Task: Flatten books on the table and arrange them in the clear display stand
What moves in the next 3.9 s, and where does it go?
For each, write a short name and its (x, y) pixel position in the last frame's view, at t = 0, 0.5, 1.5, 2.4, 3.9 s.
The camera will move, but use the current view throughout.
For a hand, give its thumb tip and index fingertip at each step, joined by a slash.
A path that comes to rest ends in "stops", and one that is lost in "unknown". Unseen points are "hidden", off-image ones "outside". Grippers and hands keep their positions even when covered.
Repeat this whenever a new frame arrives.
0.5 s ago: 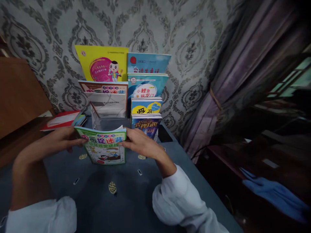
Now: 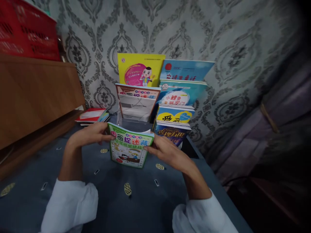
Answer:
green-covered picture book: (129, 148) (128, 145) (138, 103) stops
right hand: (145, 145)/(142, 142) (146, 140)/(143, 139) (162, 107)/(157, 102) (158, 109)/(159, 95) (152, 111)/(160, 93)

